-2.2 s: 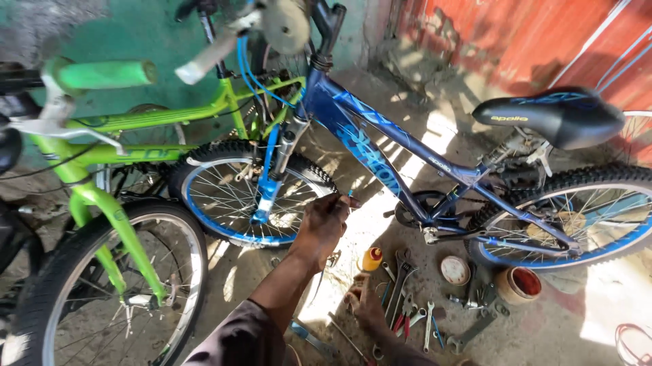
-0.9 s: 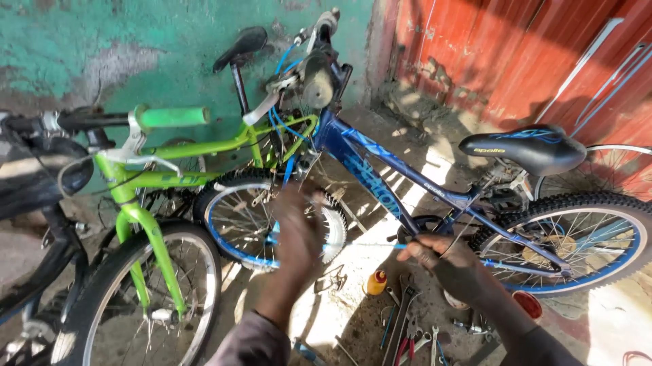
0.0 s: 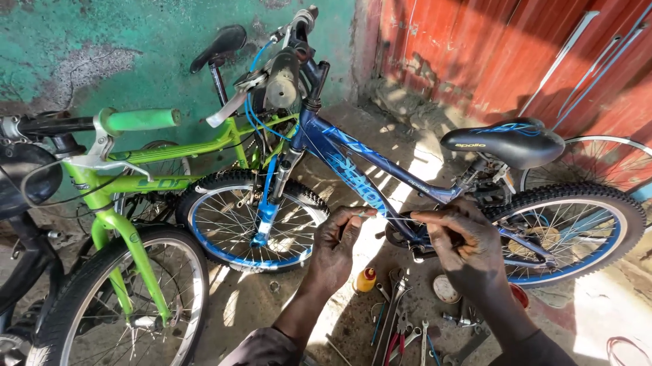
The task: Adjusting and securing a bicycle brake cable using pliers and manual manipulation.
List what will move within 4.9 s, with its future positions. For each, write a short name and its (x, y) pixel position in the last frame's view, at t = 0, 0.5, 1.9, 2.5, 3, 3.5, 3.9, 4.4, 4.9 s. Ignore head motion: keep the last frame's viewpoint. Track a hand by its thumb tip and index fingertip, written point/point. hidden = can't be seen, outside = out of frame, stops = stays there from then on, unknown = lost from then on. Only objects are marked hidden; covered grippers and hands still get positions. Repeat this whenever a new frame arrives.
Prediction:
thin steel brake cable: (395, 217) (400, 220) (400, 223) (392, 238) (391, 241) (390, 238) (391, 238) (388, 249) (389, 247)
long blue cable housing: (359, 217) (306, 237) (306, 242) (306, 239) (302, 248) (293, 253) (291, 252) (296, 258) (292, 253)
left hand: (359, 217)/(374, 214) (357, 219)/(376, 222) (363, 224)/(378, 227) (380, 235)/(388, 242) (383, 240)/(385, 249) (372, 239)/(375, 248) (373, 240)/(372, 247) (379, 246)/(380, 257) (379, 244)/(381, 254)
right hand: (437, 224)/(421, 217) (433, 224)/(425, 212) (431, 220)/(426, 211) (412, 237)/(405, 238) (406, 237)/(402, 241) (413, 237)/(408, 243) (418, 239)/(416, 244) (398, 243)/(393, 247) (392, 252)/(395, 252)

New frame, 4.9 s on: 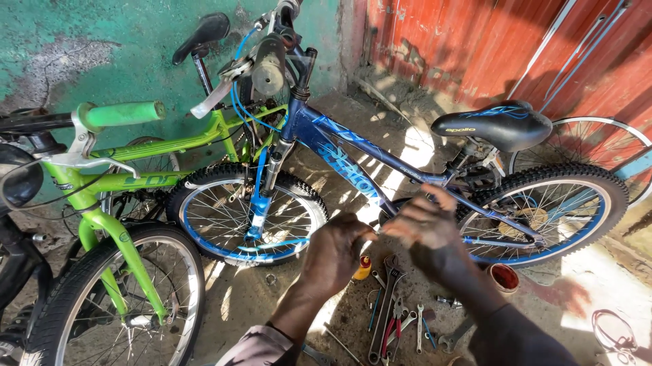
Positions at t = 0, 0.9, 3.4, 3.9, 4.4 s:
thin steel brake cable: (380, 233) (342, 194) hidden hidden hidden
long blue cable housing: (283, 243) (251, 198) (254, 142) (253, 124) (254, 128)
left hand: (371, 230)/(373, 240) (289, 180)/(311, 185) (272, 160)/(289, 154) (265, 140)/(288, 139) (264, 143)/(289, 144)
right hand: (383, 237)/(386, 237) (378, 210)/(385, 188) unknown

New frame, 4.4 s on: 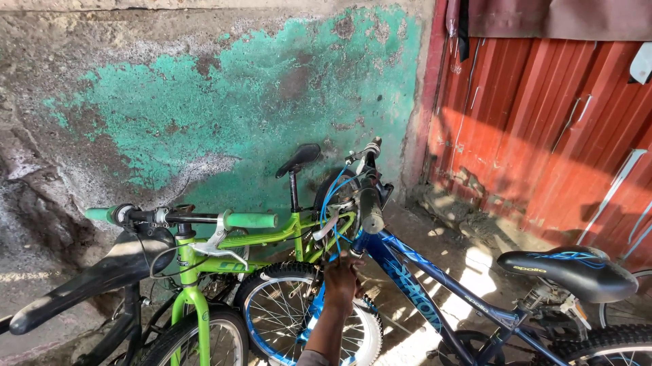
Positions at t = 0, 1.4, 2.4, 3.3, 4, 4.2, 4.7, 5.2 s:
long blue cable housing: (337, 242) (380, 242) (378, 243) (379, 245) (376, 238) stops
left hand: (344, 256)/(365, 260) (408, 260)/(395, 261) stops

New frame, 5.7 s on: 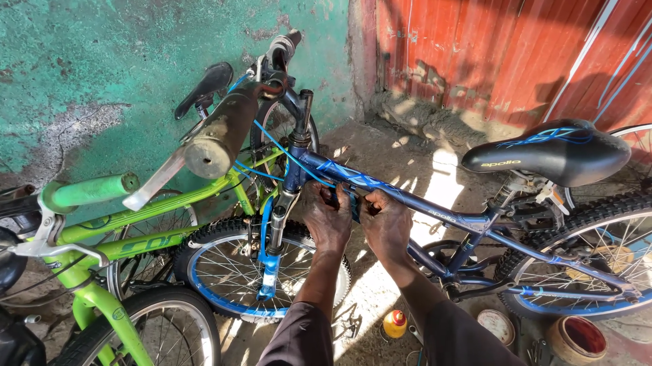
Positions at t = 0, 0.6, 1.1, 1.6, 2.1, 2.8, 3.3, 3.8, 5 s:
thin steel brake cable: (354, 195) (353, 192) (358, 197) (384, 196) (423, 207) (410, 201) (410, 204) (419, 212) hidden
long blue cable housing: (289, 157) (289, 156) (287, 158) (291, 160) (263, 176) stops
blue bicycle: (402, 211) (402, 211) (402, 211) (402, 211) (402, 211) (401, 229) (405, 247) (403, 238) (392, 220)
left hand: (337, 184)/(329, 188) (340, 179)/(328, 186) (345, 181)/(330, 188) (348, 185)/(340, 190) (363, 74)/(300, 30) (217, 144)/(191, 149) (226, 183)/(154, 154) (278, 113)/(188, 84) (421, 346)/(403, 318)
right hand: (364, 200)/(364, 201) (362, 192)/(361, 198) (370, 198)/(369, 207) (412, 212)/(410, 212) (508, 245)/(506, 247) (541, 241)/(535, 239) (521, 233)/(534, 235) (563, 251)/(552, 238) (569, 266)/(564, 265)

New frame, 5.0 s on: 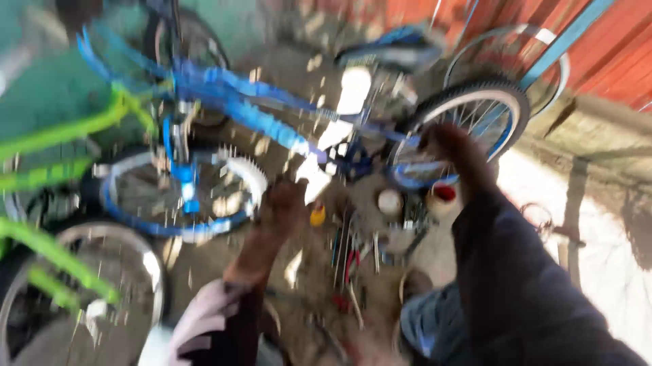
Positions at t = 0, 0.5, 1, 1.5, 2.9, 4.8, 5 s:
thin steel brake cable: hidden (311, 128) (302, 130) (312, 135) (312, 135) hidden (294, 151)
short blue cable housing: (331, 250) (331, 250) (331, 250) (331, 250) (331, 250) (340, 177) (337, 188)
left hand: (314, 204)/(301, 189) (331, 191)/(326, 200) (322, 185)/(320, 193) (311, 262)/(307, 263) (299, 242)/(303, 241) (282, 187)/(295, 191) (293, 177)/(307, 178)
right hand: (417, 137)/(416, 138) (356, 142)/(350, 139) (326, 184)/(321, 168) (343, 236)/(342, 231) (326, 237)/(326, 239) (336, 191)/(335, 190) (337, 158)/(329, 160)

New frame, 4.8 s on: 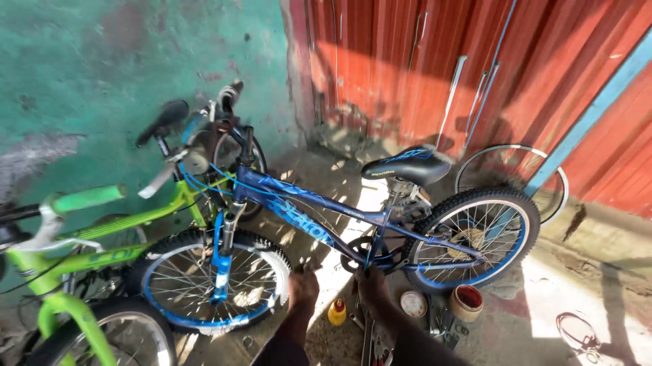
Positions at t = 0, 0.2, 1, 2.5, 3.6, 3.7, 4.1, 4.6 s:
thin steel brake cable: hidden (323, 229) (326, 208) (332, 212) (332, 211) (330, 210) (327, 208) (325, 205)
short blue cable housing: (368, 260) (365, 270) (367, 231) (371, 233) (368, 235) (364, 238) (358, 236) (351, 232)
left hand: (307, 265)/(319, 270) (321, 256)/(335, 259) (322, 239)/(331, 234) (341, 244)/(343, 240) (341, 243)/(344, 234) (336, 242)/(340, 233) (318, 242)/(326, 232) (319, 228)/(334, 239)
right hand: (362, 275)/(362, 273) (367, 241)/(357, 242) (352, 241)/(348, 246) (352, 236)/(348, 248) (355, 250)/(351, 260) (351, 251)/(345, 254) (350, 251)/(339, 254) (357, 242)/(345, 248)

